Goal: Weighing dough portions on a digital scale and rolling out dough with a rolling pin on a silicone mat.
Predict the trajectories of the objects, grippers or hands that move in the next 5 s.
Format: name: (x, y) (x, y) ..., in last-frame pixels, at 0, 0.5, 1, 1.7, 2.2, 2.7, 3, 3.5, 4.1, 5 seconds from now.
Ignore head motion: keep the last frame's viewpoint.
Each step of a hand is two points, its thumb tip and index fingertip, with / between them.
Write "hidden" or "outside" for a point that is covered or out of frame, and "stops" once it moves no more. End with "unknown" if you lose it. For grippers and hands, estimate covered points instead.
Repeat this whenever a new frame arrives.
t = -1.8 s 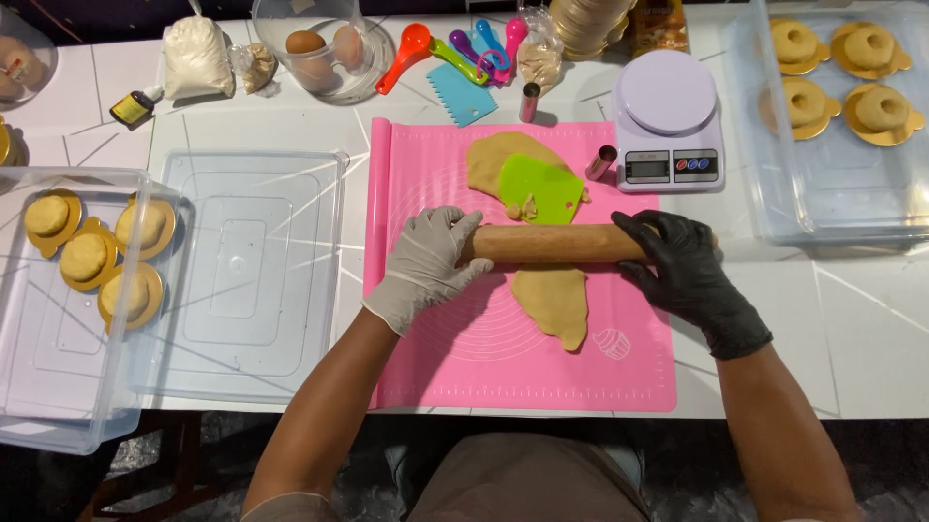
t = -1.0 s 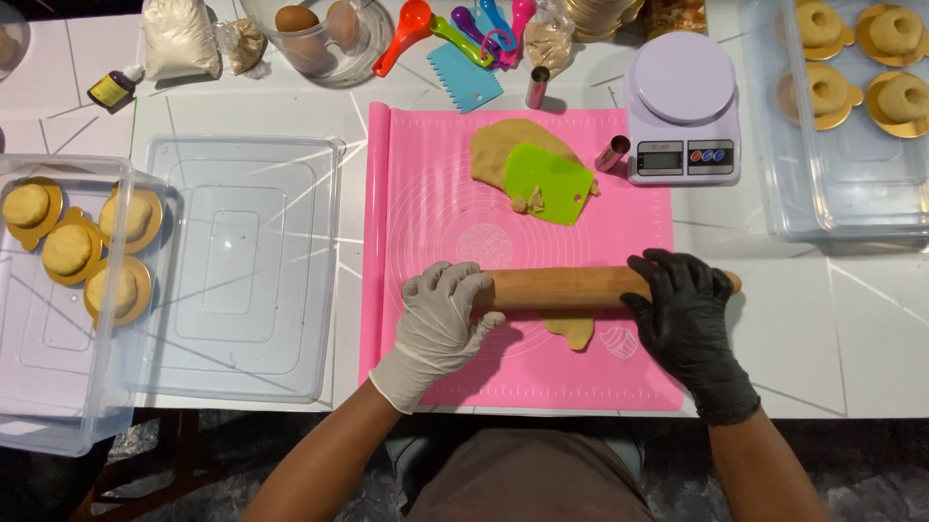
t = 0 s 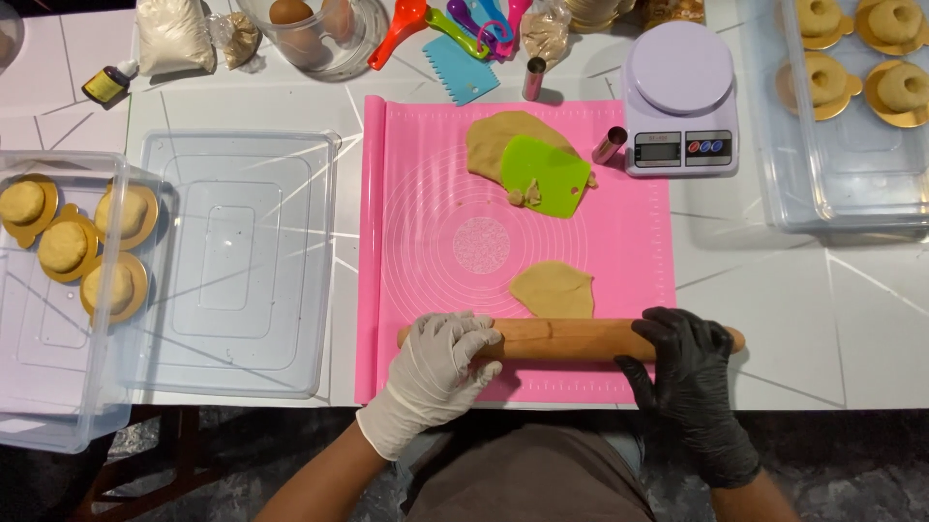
wooden rolling pin: (570, 339) (572, 295) (572, 298) (570, 302) (574, 259) (577, 242) (578, 246) (580, 258) (581, 325) (580, 331)
left hand: (495, 359)/(491, 335) (505, 275)/(490, 249) (505, 284)/(490, 260) (506, 294)/(489, 264) (487, 191)/(473, 171) (480, 166)/(471, 160) (483, 170)/(474, 169) (509, 229)/(496, 216) (490, 347)/(501, 300) (491, 363)/(497, 312)
right hand: (623, 356)/(638, 326) (619, 267)/(638, 218) (613, 284)/(628, 250) (609, 274)/(629, 253) (615, 233)/(640, 238) (614, 253)/(623, 214) (609, 272)/(613, 215) (618, 272)/(620, 230) (628, 351)/(641, 301) (633, 357)/(638, 304)

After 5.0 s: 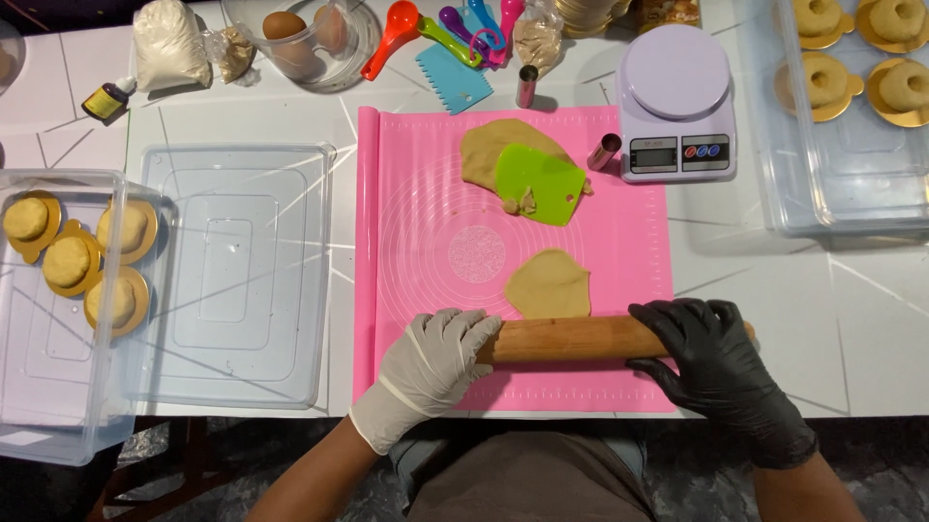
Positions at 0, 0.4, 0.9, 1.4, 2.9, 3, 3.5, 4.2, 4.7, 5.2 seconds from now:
wooden rolling pin: (578, 338) (572, 292) (573, 349) (573, 337) (563, 249) (564, 244) (568, 263) (570, 313) (573, 252) (572, 257)
left hand: (488, 370)/(494, 319) (487, 321)/(487, 279) (482, 383)/(489, 342) (484, 359)/(488, 319) (464, 181)/(457, 176) (460, 171)/(453, 169) (476, 216)/(458, 202) (490, 333)/(473, 295) (481, 204)/(461, 176) (487, 225)/(465, 198)
right hand: (632, 363)/(636, 310) (632, 304)/(627, 261) (631, 370)/(628, 325) (618, 338)/(624, 281) (629, 171)/(653, 172) (635, 159)/(654, 166) (615, 209)/(631, 209) (608, 314)/(619, 281) (612, 192)/(636, 138) (607, 218)/(629, 191)

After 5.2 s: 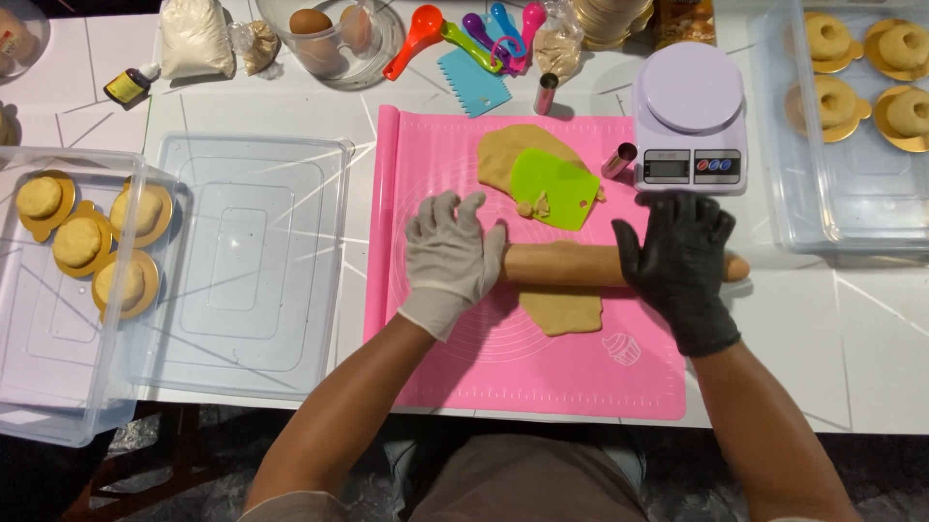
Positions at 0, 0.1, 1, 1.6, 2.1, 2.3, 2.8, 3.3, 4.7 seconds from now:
wooden rolling pin: (584, 265) (586, 277) (586, 326) (579, 283) (558, 274) (545, 252) (457, 223) (426, 225) (412, 228)
left hand: (501, 229)/(481, 202) (504, 251)/(486, 225) (493, 310)/(483, 311) (496, 201)/(484, 193) (474, 244)/(457, 231) (496, 243)/(448, 226) (461, 180)/(434, 161) (463, 179)/(415, 148) (486, 281)/(493, 251)
right hand: (620, 229)/(643, 203) (615, 251)/(634, 226) (617, 314)/(633, 306) (596, 309)/(606, 261) (598, 313)/(602, 262) (580, 307)/(593, 254) (604, 270)/(592, 246) (581, 273)/(582, 240) (547, 285)/(553, 247)

